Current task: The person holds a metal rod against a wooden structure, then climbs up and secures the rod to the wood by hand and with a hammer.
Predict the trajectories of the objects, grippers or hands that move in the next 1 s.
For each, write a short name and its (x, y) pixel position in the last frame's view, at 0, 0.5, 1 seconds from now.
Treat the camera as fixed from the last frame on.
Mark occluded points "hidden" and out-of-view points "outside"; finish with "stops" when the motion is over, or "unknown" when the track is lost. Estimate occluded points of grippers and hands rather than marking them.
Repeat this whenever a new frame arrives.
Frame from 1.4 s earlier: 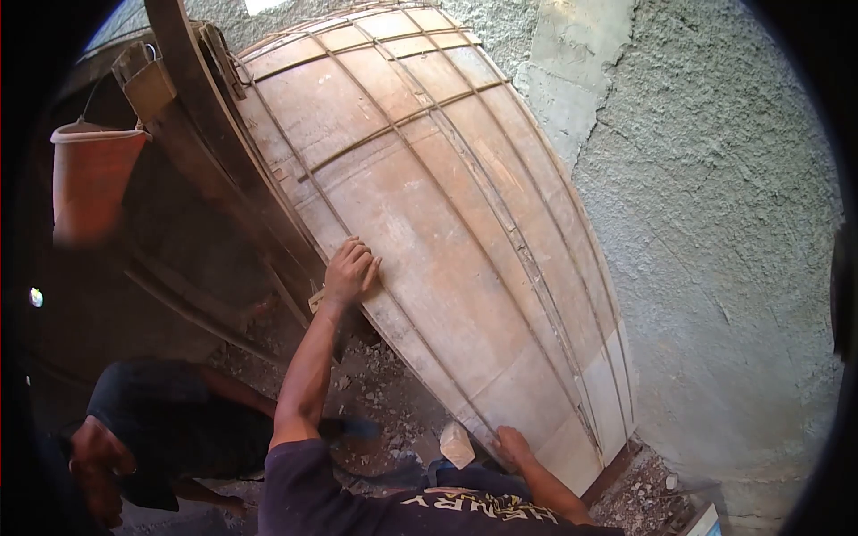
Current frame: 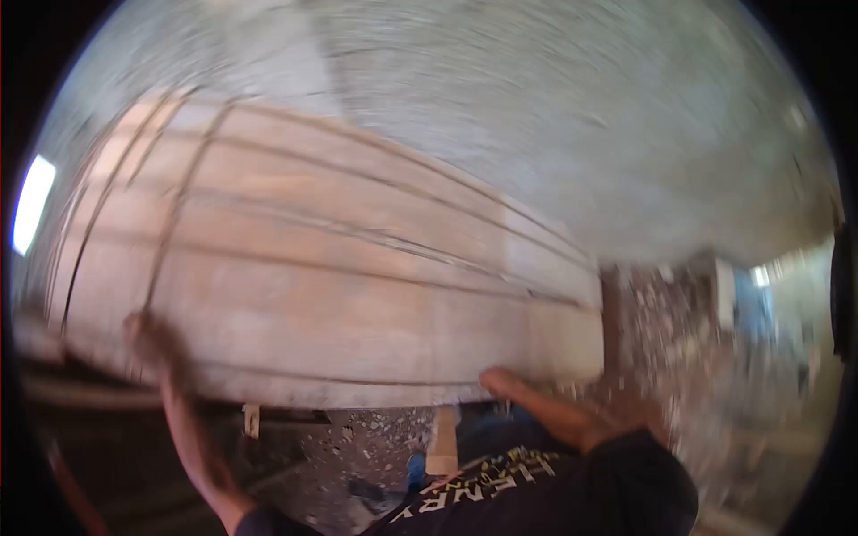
long thin metal rebar rod: (295, 375) (400, 386) (400, 386)

